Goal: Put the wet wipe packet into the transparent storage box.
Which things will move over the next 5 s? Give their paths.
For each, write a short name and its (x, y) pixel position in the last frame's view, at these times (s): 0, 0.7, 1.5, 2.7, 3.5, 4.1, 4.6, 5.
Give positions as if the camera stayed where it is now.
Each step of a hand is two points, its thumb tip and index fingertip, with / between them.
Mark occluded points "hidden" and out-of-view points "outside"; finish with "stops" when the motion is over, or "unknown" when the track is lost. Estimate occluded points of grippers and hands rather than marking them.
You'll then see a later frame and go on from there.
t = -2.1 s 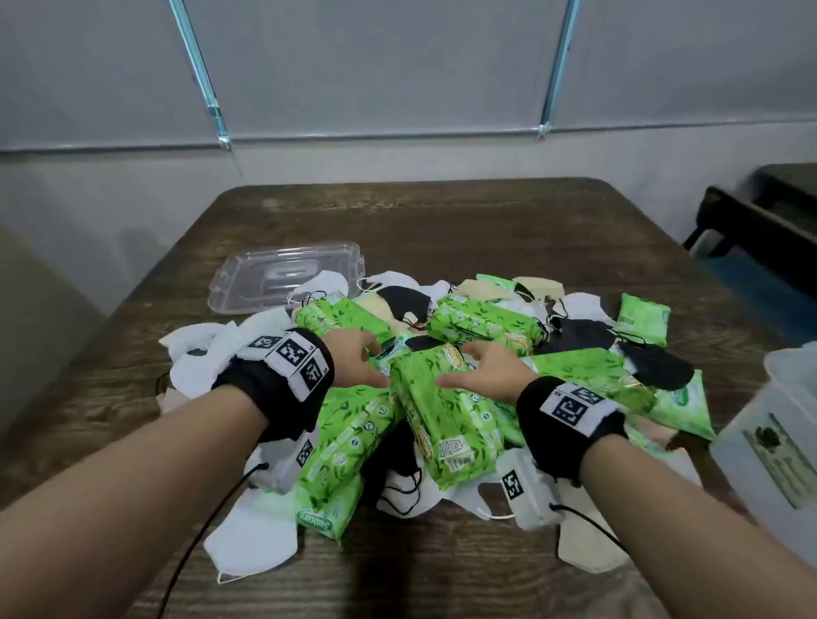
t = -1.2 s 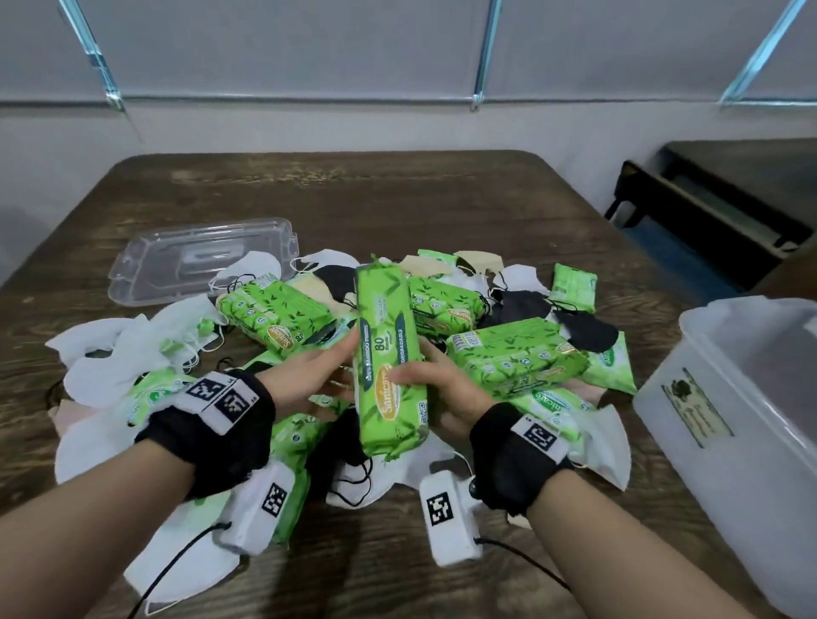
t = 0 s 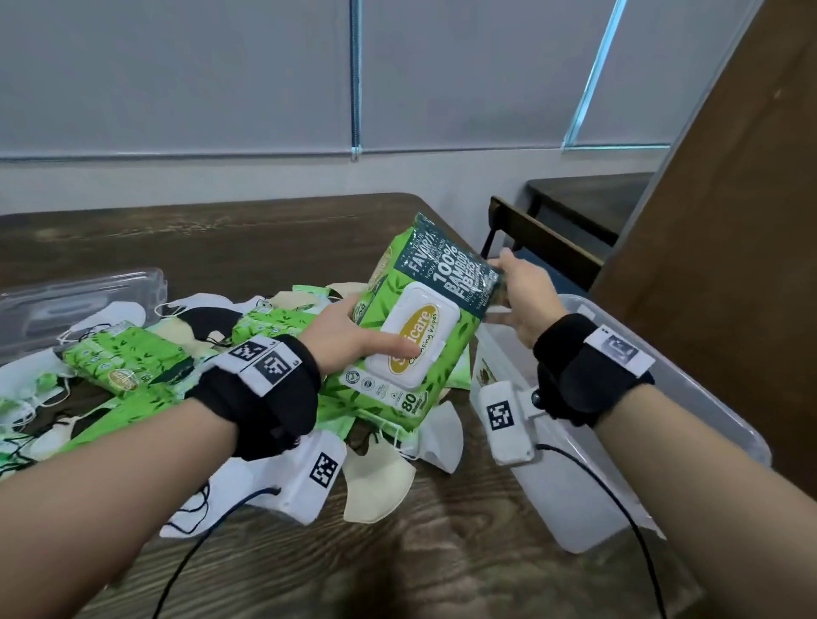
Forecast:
green wet wipe packet: (415, 325) (424, 270) (489, 322) (489, 417) (488, 426) stops
green wet wipe packet: (121, 415) (121, 415) (121, 415) (121, 415) (121, 415) (168, 414) (174, 405) (252, 326)
transparent storage box: (613, 428) (557, 466) (491, 495) (501, 485) (506, 483) (489, 472) (478, 469) (481, 496)
left hand: (424, 357)/(410, 318) (424, 312)/(412, 272) (473, 361)/(472, 298) (430, 414)/(427, 329) (441, 390)/(420, 340) (186, 445)/(158, 401) (198, 442)/(152, 387) (285, 328)/(320, 301)
right hand: (494, 254)/(478, 266) (419, 436)/(453, 450) (475, 279)/(517, 303) (451, 449)/(454, 454) (460, 487)/(460, 477) (397, 387)/(413, 377) (397, 387)/(408, 379) (393, 335)/(426, 352)

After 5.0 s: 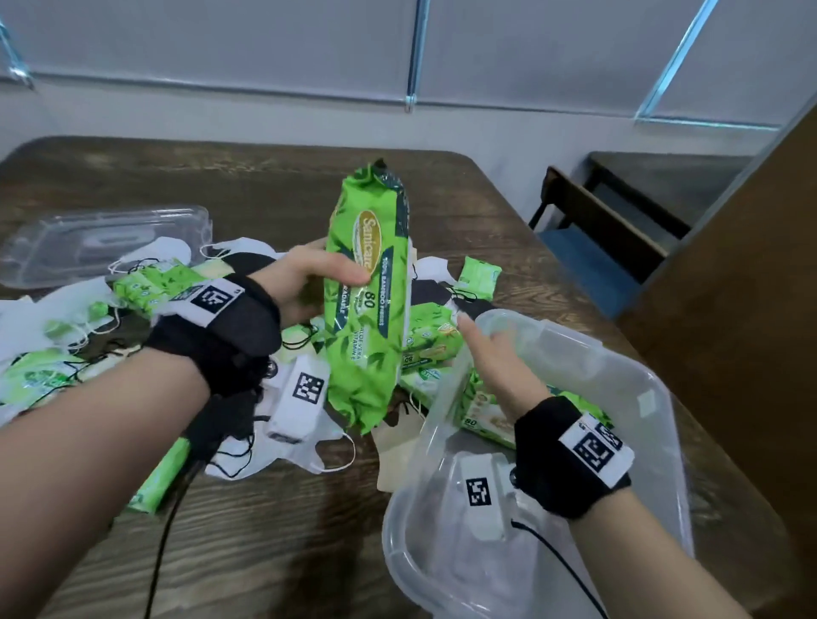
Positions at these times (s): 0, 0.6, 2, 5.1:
green wet wipe packet: (368, 296) (575, 367) (786, 315) (603, 471)
transparent storage box: (543, 472) (543, 472) (543, 472) (525, 492)
small clear plastic container: (485, 542) (485, 542) (630, 308) (530, 528)
left hand: (366, 294)/(390, 265) (520, 336)/(515, 329) (557, 339)/(597, 295) (469, 426)/(484, 423)
right hand: (457, 309)/(483, 330) (495, 342)/(478, 325) (650, 310)/(655, 325) (629, 406)/(633, 382)

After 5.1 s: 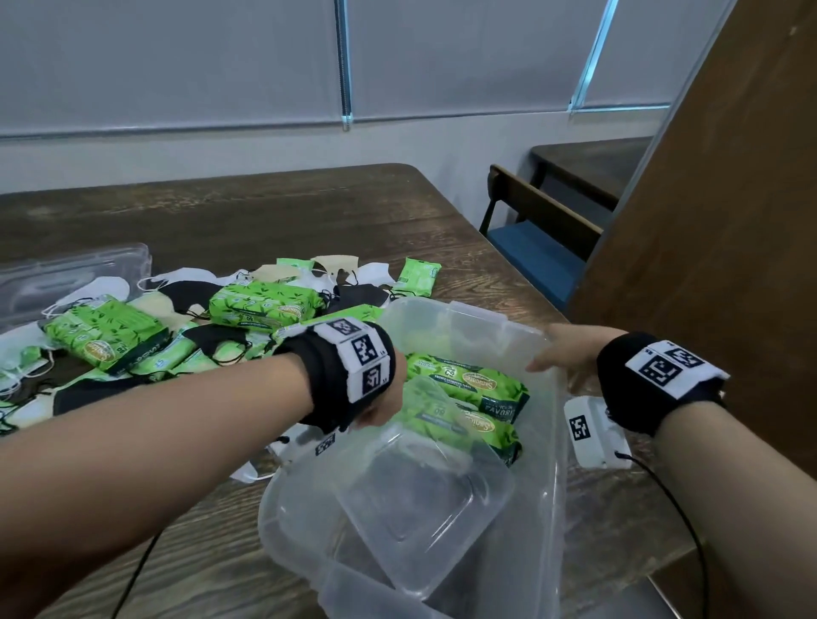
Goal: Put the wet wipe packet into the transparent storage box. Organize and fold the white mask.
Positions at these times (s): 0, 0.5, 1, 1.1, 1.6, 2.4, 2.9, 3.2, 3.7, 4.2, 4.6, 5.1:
green wet wipe packet: (457, 424) (457, 424) (457, 424) (457, 424) (469, 422) (489, 421) stops
transparent storage box: (428, 466) (443, 473) (446, 469) (449, 472) (450, 465) (451, 459) (463, 446) (476, 448) (460, 445) (456, 411) stops
small clear plastic container: (425, 498) (427, 517) (428, 535) (434, 538) (428, 517) stops
white face mask: hidden hidden (232, 438) (232, 438) (232, 438) (232, 438) (232, 438) (232, 438) (203, 445) (129, 366) (115, 378) (157, 332)
right hand: (531, 372)/(540, 350) (547, 360)/(544, 350) (544, 347)/(535, 334) (545, 345)/(535, 330) (538, 332)/(525, 324) (455, 324)/(461, 299) (351, 329)/(393, 333) (360, 361)/(385, 335) (350, 354)/(376, 361) (281, 371)/(292, 338) (178, 339)/(206, 332) (184, 372)/(193, 339)

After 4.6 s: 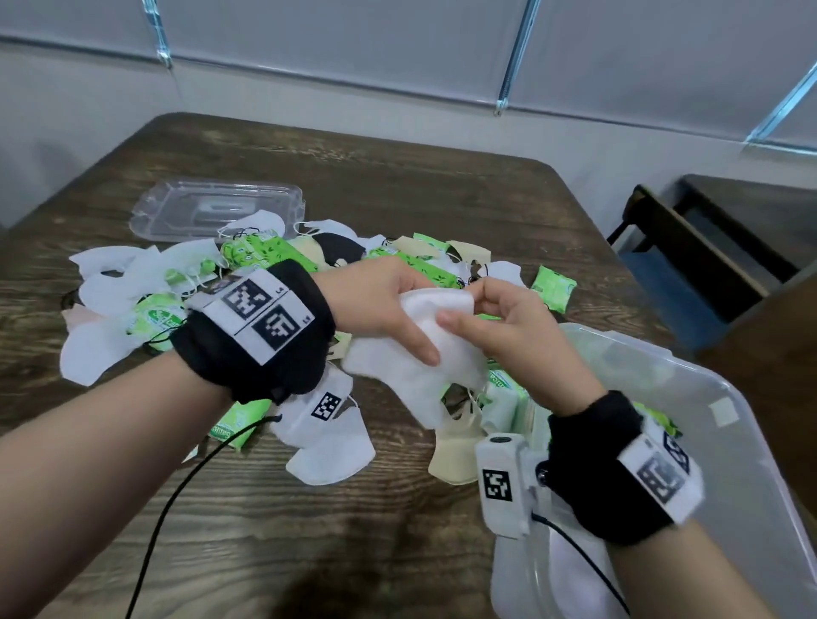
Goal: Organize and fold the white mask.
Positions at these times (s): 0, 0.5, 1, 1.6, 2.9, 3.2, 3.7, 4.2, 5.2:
white face mask: (421, 351) (426, 307) (412, 341) (422, 332) (398, 389) (389, 394) (406, 402) (395, 396) (357, 392)
white face mask: (332, 449) (332, 449) (337, 451) (340, 320) (389, 393) (380, 397) hidden hidden hidden
beige face mask: (361, 340) (361, 340) (361, 340) (361, 340) (361, 340) (361, 340) (367, 342) (359, 360) (355, 326)
left hand: (440, 358)/(441, 330) (438, 302)/(429, 311) (333, 455)/(369, 413) (357, 327)/(355, 297) (407, 363)/(383, 362) (378, 375)/(381, 366) (370, 382)/(374, 344) (356, 374)/(348, 373) (357, 315)/(374, 307)
right hand: (433, 317)/(449, 315) (397, 340)/(405, 310) (423, 339)/(428, 354) (433, 329)/(434, 314) (391, 367)/(388, 364) (407, 379)/(410, 374) (426, 390)/(429, 387) (407, 394)/(417, 398) (362, 370)/(357, 351)

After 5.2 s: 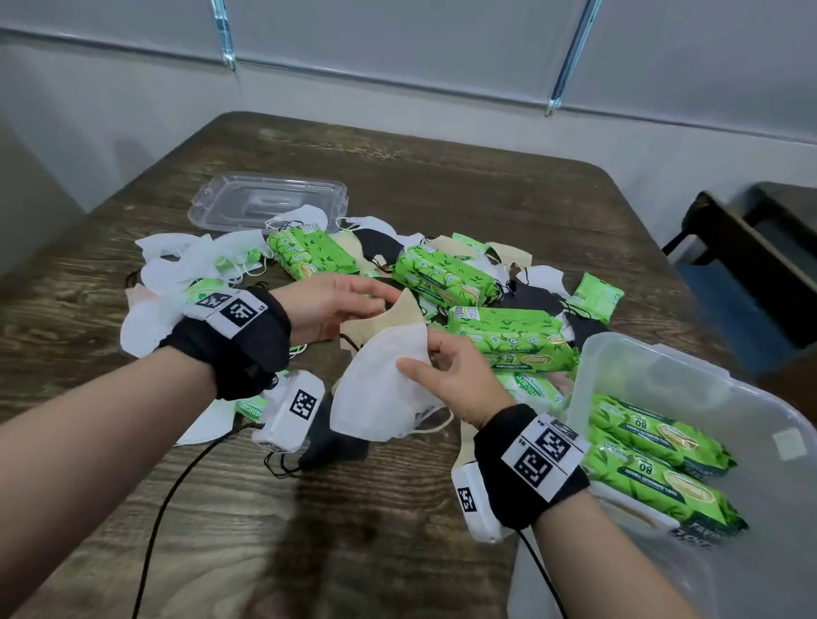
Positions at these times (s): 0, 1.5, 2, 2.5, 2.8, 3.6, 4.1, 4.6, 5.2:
white face mask: (383, 383) (361, 354) (342, 376) (327, 362) (320, 340) (345, 335) (350, 344) (312, 352) (309, 364)
beige face mask: (387, 319) (361, 302) hidden hidden hidden hidden hidden hidden hidden
beige face mask: hidden hidden hidden (412, 414) (385, 314) (393, 320) hidden hidden hidden
left hand: (389, 308)/(406, 302) (381, 328)/(377, 324) (354, 357)/(357, 349) (343, 342)/(347, 333) (336, 326)/(344, 305) (353, 297)/(357, 303) (354, 295)/(365, 295) (321, 315)/(319, 318) (204, 420)/(188, 384)
right hand: (391, 363)/(387, 344) (377, 324)/(384, 326) (457, 410)/(466, 403) (407, 386)/(413, 384) (416, 315)/(424, 312) (395, 287)/(374, 311) (358, 322)/(357, 304) (309, 311)/(328, 290) (314, 345)/(318, 335)

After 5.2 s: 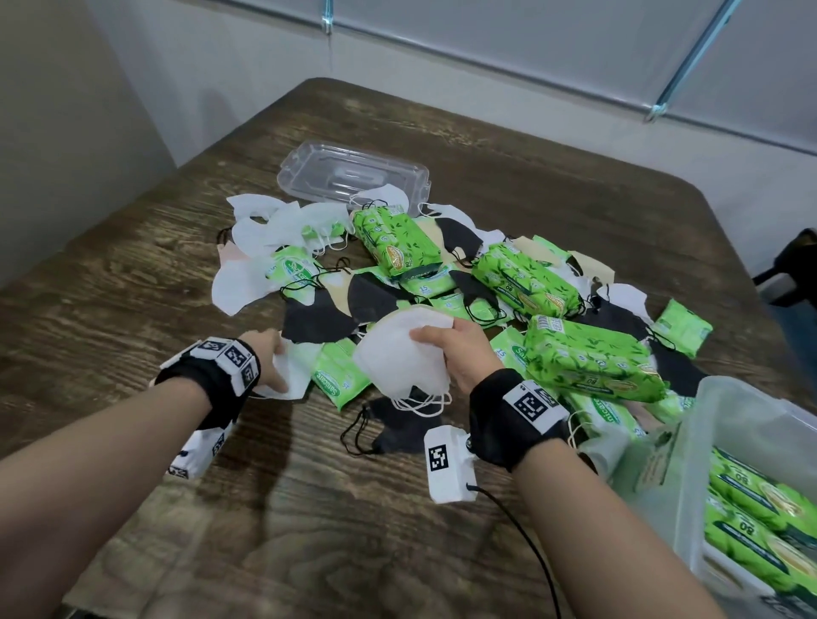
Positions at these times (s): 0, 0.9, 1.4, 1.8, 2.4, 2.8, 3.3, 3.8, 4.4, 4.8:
white face mask: (402, 354) (398, 339) (450, 332) (419, 325) (375, 302) (354, 305) (352, 303) (400, 309) (367, 308) (360, 299)
white face mask: (287, 370) (305, 303) (397, 327) (418, 321) hidden hidden hidden hidden hidden hidden
white face mask: (243, 283) (243, 283) (243, 283) (243, 283) (243, 283) (253, 277) (260, 277) (338, 299) (357, 309) hidden
left hand: (285, 386)/(272, 348) (336, 301)/(336, 276) (425, 305)/(430, 292) (428, 281)/(415, 277) (372, 247)/(369, 258) (250, 309)/(234, 281) (264, 299)/(247, 298) (369, 280)/(374, 268) (398, 277)/(386, 264) (393, 249)/(382, 243)
right hand: (412, 336)/(413, 326) (415, 320)/(411, 308) (453, 303)/(447, 294) (436, 297)/(423, 291) (379, 286)/(380, 282) (363, 290)/(364, 287) (357, 290)/(360, 288) (387, 295)/(386, 291) (389, 294)/(371, 291) (366, 277)/(355, 271)

